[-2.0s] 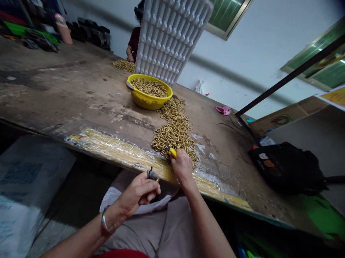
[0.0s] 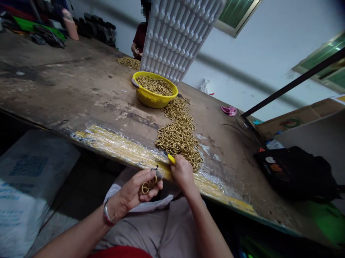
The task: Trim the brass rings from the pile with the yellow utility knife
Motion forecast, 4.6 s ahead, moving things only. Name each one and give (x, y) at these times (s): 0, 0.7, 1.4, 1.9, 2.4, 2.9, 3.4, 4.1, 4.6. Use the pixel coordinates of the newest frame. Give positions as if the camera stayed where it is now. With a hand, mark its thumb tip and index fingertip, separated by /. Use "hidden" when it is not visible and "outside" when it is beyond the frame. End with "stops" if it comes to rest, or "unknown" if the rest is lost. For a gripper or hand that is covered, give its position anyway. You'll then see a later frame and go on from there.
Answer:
yellow utility knife: (171, 159) (186, 187) (176, 196) (193, 176) (174, 159) (179, 172) (184, 183) stops
small bunch of brass rings: (148, 186) (151, 205) (154, 202) (156, 200) (147, 192) (152, 183) hidden hidden hidden
brass ring: hidden (169, 186) (170, 187) (171, 198) hidden hidden hidden hidden hidden
brass ring: hidden hidden hidden hidden hidden (167, 174) (168, 180) (170, 186) (168, 187)
left hand: (158, 173)/(157, 181) (169, 189)/(168, 194) (174, 195)/(167, 196) (174, 210)/(162, 211) (158, 180)/(157, 186) (161, 181)/(162, 179) (167, 185)/(164, 189) (173, 192)/(168, 195) (170, 191)/(164, 195)
right hand: (174, 163)/(173, 164) (174, 185)/(174, 194) (180, 198)/(172, 195) (193, 179)/(189, 178) (181, 163)/(178, 163) (171, 169)/(178, 174) (170, 178)/(170, 180) (170, 182)/(171, 194) (171, 181)/(167, 190)

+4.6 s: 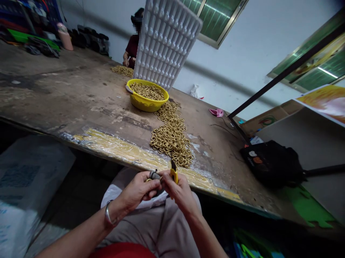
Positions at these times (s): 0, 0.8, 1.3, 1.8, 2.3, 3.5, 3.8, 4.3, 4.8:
yellow utility knife: (175, 175) (174, 178) (178, 172) (184, 180) (175, 189) (174, 165) (178, 175) (178, 188) (169, 186)
small bunch of brass rings: hidden hidden (145, 187) (151, 195) hidden (145, 185) (147, 189) (147, 200) hidden
brass ring: hidden (175, 168) (171, 175) (167, 184) (164, 181) hidden hidden hidden hidden
left hand: (163, 180)/(158, 186) (164, 185)/(157, 191) (156, 177)/(155, 179) (164, 183)/(164, 188) (165, 186)/(160, 189) (154, 172)/(154, 178) (159, 174)/(161, 178) (163, 185)/(161, 190) (163, 183)/(161, 185)
right hand: (164, 173)/(161, 182) (182, 185)/(177, 182) (180, 173)/(178, 176) (172, 180)/(173, 187) (171, 188)/(169, 190) (176, 168)/(174, 169) (168, 173)/(169, 182) (169, 185)/(168, 192) (174, 191)/(165, 185)

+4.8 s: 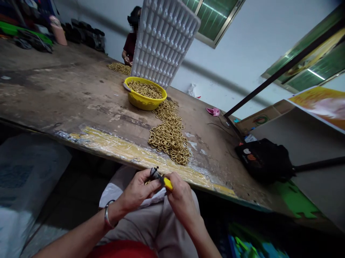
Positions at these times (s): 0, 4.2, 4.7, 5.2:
yellow utility knife: (168, 183) (207, 164) stops

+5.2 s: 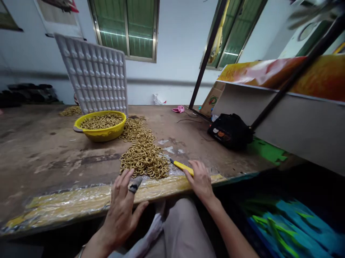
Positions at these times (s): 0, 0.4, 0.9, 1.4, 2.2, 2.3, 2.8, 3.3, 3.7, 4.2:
yellow utility knife: (183, 168) (183, 168) (183, 168) (183, 168) (183, 168) (183, 168) (183, 168) (183, 168) (186, 162) (169, 230)
left hand: (140, 195)/(138, 176) (152, 139)/(148, 139) (154, 146)/(153, 143) (151, 152)/(151, 148) (137, 153)/(136, 150) (134, 155)/(133, 152) (121, 164)/(122, 163) (136, 187)/(133, 191) (126, 185)/(125, 194) (146, 221)/(146, 225)
right hand: (186, 170)/(187, 165) (186, 168)/(187, 165) (187, 167)/(187, 166) (187, 167)/(187, 166) (186, 167)/(187, 165) (186, 167)/(187, 166) (186, 168)/(187, 165) (185, 169)/(186, 166) (189, 168)/(187, 164) (154, 224)/(155, 223)

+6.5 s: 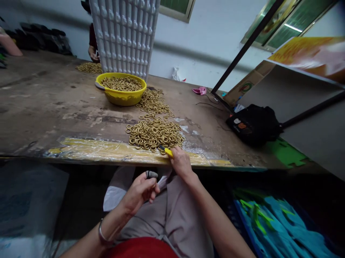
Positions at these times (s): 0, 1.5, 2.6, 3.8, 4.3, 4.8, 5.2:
yellow utility knife: (168, 152) (171, 187) (185, 145) (166, 176) (179, 162) (177, 172) (176, 170)
left hand: (157, 179)/(155, 180) (164, 183)/(161, 187) (161, 159)/(158, 162) (162, 175)/(156, 179) (157, 176)/(155, 182) (158, 176)/(159, 174) (157, 173)/(162, 175)
right hand: (173, 155)/(170, 154) (176, 191)/(167, 186) (180, 144)/(180, 150) (173, 183)/(166, 180) (169, 163)/(174, 173) (165, 169)/(166, 175) (163, 171)/(162, 177)

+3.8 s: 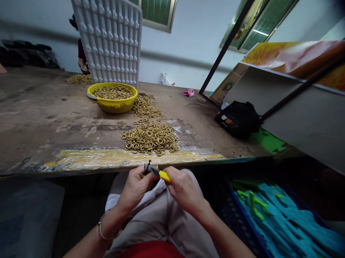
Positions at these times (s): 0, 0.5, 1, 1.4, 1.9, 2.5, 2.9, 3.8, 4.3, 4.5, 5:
yellow utility knife: (164, 176) (174, 161) (173, 169) (172, 167) (170, 171) (164, 174) (175, 154) (173, 161) (168, 168) (165, 172) (181, 152)
brass ring: hidden hidden hidden hidden hidden hidden hidden (161, 161) (158, 165) (159, 166) (158, 171)
left hand: (159, 173)/(155, 179) (155, 175)/(153, 182) (156, 175)/(157, 174) (155, 172)/(160, 174) (155, 178)/(154, 182) (156, 182)/(151, 185) (155, 172)/(149, 180) (164, 167)/(161, 162) (160, 167)/(156, 170) (160, 167)/(157, 172) (160, 172)/(154, 180)
right hand: (171, 180)/(164, 179) (166, 163)/(171, 171) (162, 168)/(164, 174) (160, 169)/(160, 175) (158, 172)/(156, 177) (173, 175)/(165, 174) (178, 156)/(174, 155) (165, 155)/(168, 161) (166, 170)/(168, 176) (172, 176)/(166, 176) (183, 155)/(181, 156)

